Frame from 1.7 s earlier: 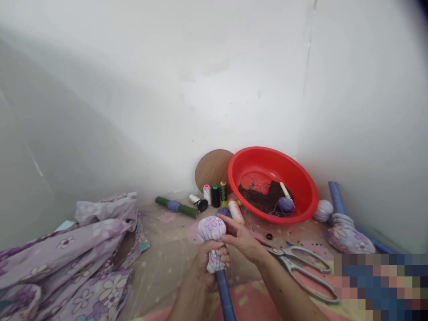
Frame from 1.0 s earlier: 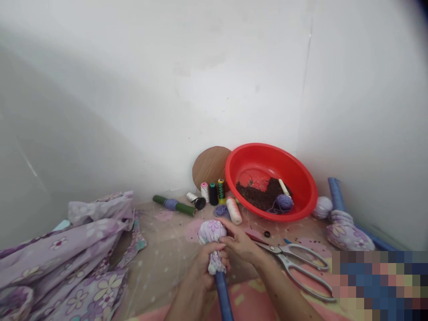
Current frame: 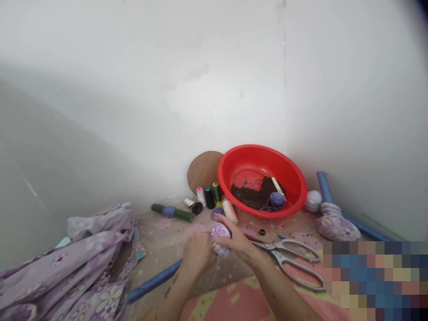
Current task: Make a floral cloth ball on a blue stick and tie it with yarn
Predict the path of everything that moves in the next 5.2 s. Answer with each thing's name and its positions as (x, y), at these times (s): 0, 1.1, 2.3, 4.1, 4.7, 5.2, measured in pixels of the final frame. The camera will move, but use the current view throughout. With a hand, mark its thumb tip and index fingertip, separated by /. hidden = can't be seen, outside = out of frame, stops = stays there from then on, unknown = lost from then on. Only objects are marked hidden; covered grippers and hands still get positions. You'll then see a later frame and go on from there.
floral cloth ball on blue stick: (217, 239) (213, 244) (222, 267) (216, 263) (214, 259) (212, 257)
small loose purple yarn bundle: (217, 213) (217, 213) (217, 213) (212, 217) (220, 215) (229, 229)
left hand: (212, 248)/(212, 243) (210, 257)/(209, 251) (214, 274)/(214, 272) (204, 273)/(206, 269) (203, 270)/(204, 265) (204, 271)/(205, 266)
right hand: (216, 242)/(215, 216) (215, 257)/(208, 232) (228, 235)/(224, 236) (216, 211)/(215, 212) (223, 214)/(221, 211) (230, 225)/(230, 226)

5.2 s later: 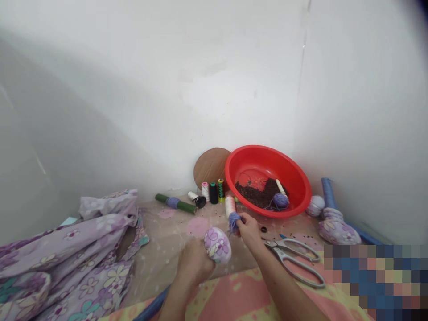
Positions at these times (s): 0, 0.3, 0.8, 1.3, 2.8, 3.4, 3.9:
floral cloth ball on blue stick: (216, 246) (208, 239) (213, 222) (216, 216) (191, 210) (197, 210) (198, 212)
small loose purple yarn bundle: (234, 222) (234, 222) (231, 230) (237, 225) (229, 242) (248, 228) (249, 232)
left hand: (209, 259)/(209, 254) (200, 259)/(202, 258) (214, 241)/(216, 237) (215, 234)/(216, 231) (198, 227)/(195, 225) (202, 229)/(200, 228) (201, 229)/(198, 227)
right hand: (235, 219)/(234, 220) (237, 220)/(235, 220) (230, 224)/(227, 220) (236, 224)/(235, 224) (238, 234)/(230, 233) (218, 260)/(214, 255) (239, 218)/(241, 224)

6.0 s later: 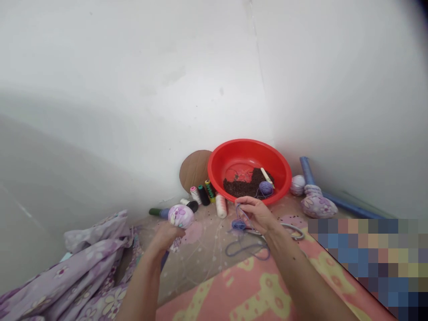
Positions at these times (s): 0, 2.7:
right hand: (240, 207)/(238, 202) (250, 251)/(250, 253)

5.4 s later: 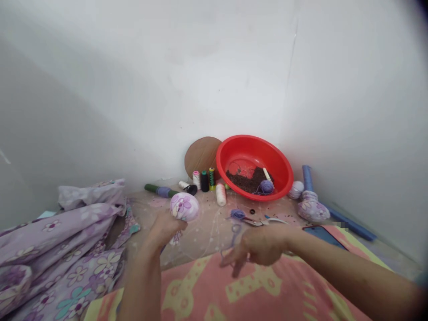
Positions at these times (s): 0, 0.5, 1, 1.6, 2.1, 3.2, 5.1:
floral cloth ball on blue stick: (184, 209) (186, 209) (189, 211) (187, 210) (189, 209) (184, 208) (213, 210)
small loose purple yarn bundle: (237, 216) (237, 217) (235, 229) (234, 227) (237, 216) (229, 229) (243, 213)
left hand: (182, 225)/(182, 221) (183, 226)/(184, 222) (185, 227)/(184, 225) (184, 227)/(184, 224) (191, 227)/(189, 225) (182, 226)/(182, 224) (208, 227)/(209, 221)
right hand: (257, 256)/(225, 266) (238, 242)/(233, 244) (233, 216)/(231, 216) (234, 214)/(230, 213) (213, 231)/(211, 227) (228, 220)/(228, 224) (218, 225)/(219, 230)

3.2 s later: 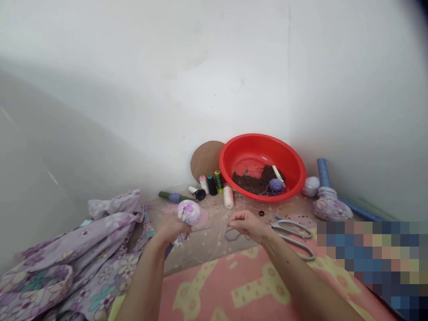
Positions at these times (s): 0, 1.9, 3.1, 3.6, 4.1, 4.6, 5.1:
floral cloth ball on blue stick: (189, 214) (216, 214) (232, 232) (221, 213) (209, 206) (215, 211) (213, 213)
small loose purple yarn bundle: (233, 233) (246, 217) hidden (247, 217) stops
left hand: (188, 231)/(187, 228) (213, 231)/(212, 225) (223, 244)/(224, 241) (221, 226)/(221, 220) (211, 222)/(208, 218) (214, 226)/(213, 223) (212, 228)/(211, 224)
right hand: (230, 224)/(231, 228) (220, 230)/(223, 234) unknown

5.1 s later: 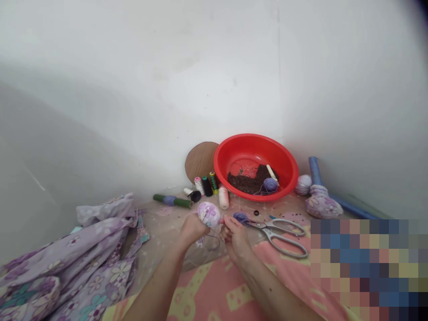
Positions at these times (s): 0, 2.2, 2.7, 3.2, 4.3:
floral cloth ball on blue stick: (208, 215) (220, 232) (235, 252) (239, 258) (239, 260)
left hand: (207, 230)/(206, 226) (220, 242)/(217, 226) (230, 260)/(230, 230) (225, 263)/(228, 256) (228, 267)/(230, 257)

